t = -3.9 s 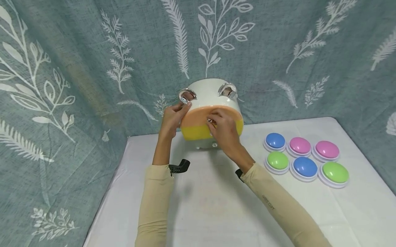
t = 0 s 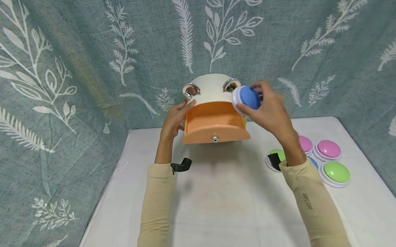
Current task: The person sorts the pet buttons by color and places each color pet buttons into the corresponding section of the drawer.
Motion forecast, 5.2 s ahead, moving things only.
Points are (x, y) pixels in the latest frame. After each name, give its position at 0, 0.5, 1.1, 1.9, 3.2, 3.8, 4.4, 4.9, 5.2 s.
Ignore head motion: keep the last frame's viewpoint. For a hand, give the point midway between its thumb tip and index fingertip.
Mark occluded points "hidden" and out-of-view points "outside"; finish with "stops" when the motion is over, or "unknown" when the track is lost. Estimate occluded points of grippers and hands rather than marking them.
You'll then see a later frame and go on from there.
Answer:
blue pet button: (247, 99) (210, 111) (198, 119) (197, 124) stops
blue pet button: (312, 165) (312, 165) (312, 165) (312, 165) (312, 165) (305, 166) (306, 165) (307, 158) (299, 148)
right hand: (235, 98) (197, 108) (187, 119) (189, 116) (286, 151) (286, 162) (288, 161) (291, 155) (283, 144)

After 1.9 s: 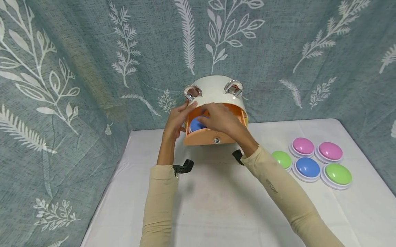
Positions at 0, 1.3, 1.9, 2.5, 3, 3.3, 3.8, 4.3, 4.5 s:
blue pet button: (307, 169) (307, 169) (307, 167) (307, 167) (309, 159) (301, 149) (272, 122) (239, 113) (233, 115)
right hand: (191, 117) (288, 153) (288, 164) (290, 163) (293, 157) (284, 145) (255, 119) (225, 111) (220, 115)

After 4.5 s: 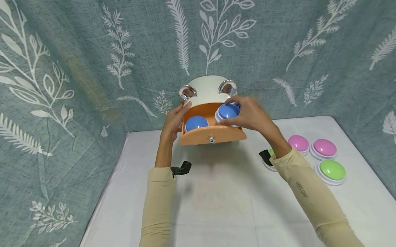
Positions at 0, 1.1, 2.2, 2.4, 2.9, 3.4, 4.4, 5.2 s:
orange drawer: (212, 131) (212, 131) (210, 113) stops
yellow drawer: hidden hidden (209, 128) (209, 128) (209, 128) (212, 127) (214, 133) (213, 137)
blue pet button: (228, 114) (224, 121) hidden hidden hidden hidden hidden hidden
left hand: (179, 102) (179, 102) (178, 104) (178, 104) (181, 107) (181, 109) stops

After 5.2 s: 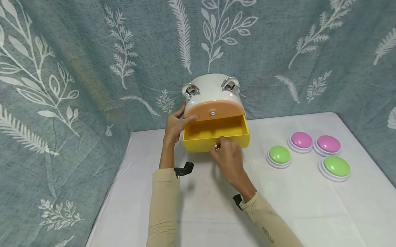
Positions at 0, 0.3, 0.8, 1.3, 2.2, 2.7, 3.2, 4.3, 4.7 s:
green pet button: (279, 156) (279, 156) (279, 156) (279, 156) (277, 155) (277, 155) (280, 145) (224, 130) (204, 127)
right hand: (207, 146) (208, 147) (208, 148) (213, 153) (262, 155) (262, 153) (266, 143) (212, 130) (192, 127)

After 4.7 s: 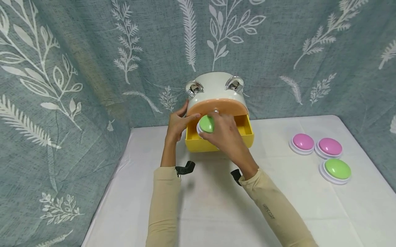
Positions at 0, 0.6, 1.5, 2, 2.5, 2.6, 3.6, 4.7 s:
green pet button: (208, 126) (199, 130) (202, 135) stops
green pet button: (337, 170) (337, 170) (337, 170) (337, 170) (337, 170) (337, 170) (333, 168) (315, 152)
right hand: (196, 125) (187, 131) (206, 128) (266, 128) (313, 150) (316, 154) (318, 163) (299, 149)

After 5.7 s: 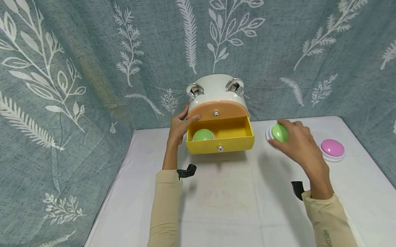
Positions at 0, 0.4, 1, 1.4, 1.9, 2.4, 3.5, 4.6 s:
yellow drawer: (220, 137) (220, 137) (220, 137) (220, 137) (220, 137) (220, 137) (218, 125) (219, 126)
green pet button: (278, 134) (259, 125) (234, 124) (230, 130) (232, 131) (234, 133) hidden hidden
right hand: (263, 131) (245, 123) (221, 123) (218, 132) (219, 136) (220, 138) (208, 129) (210, 141)

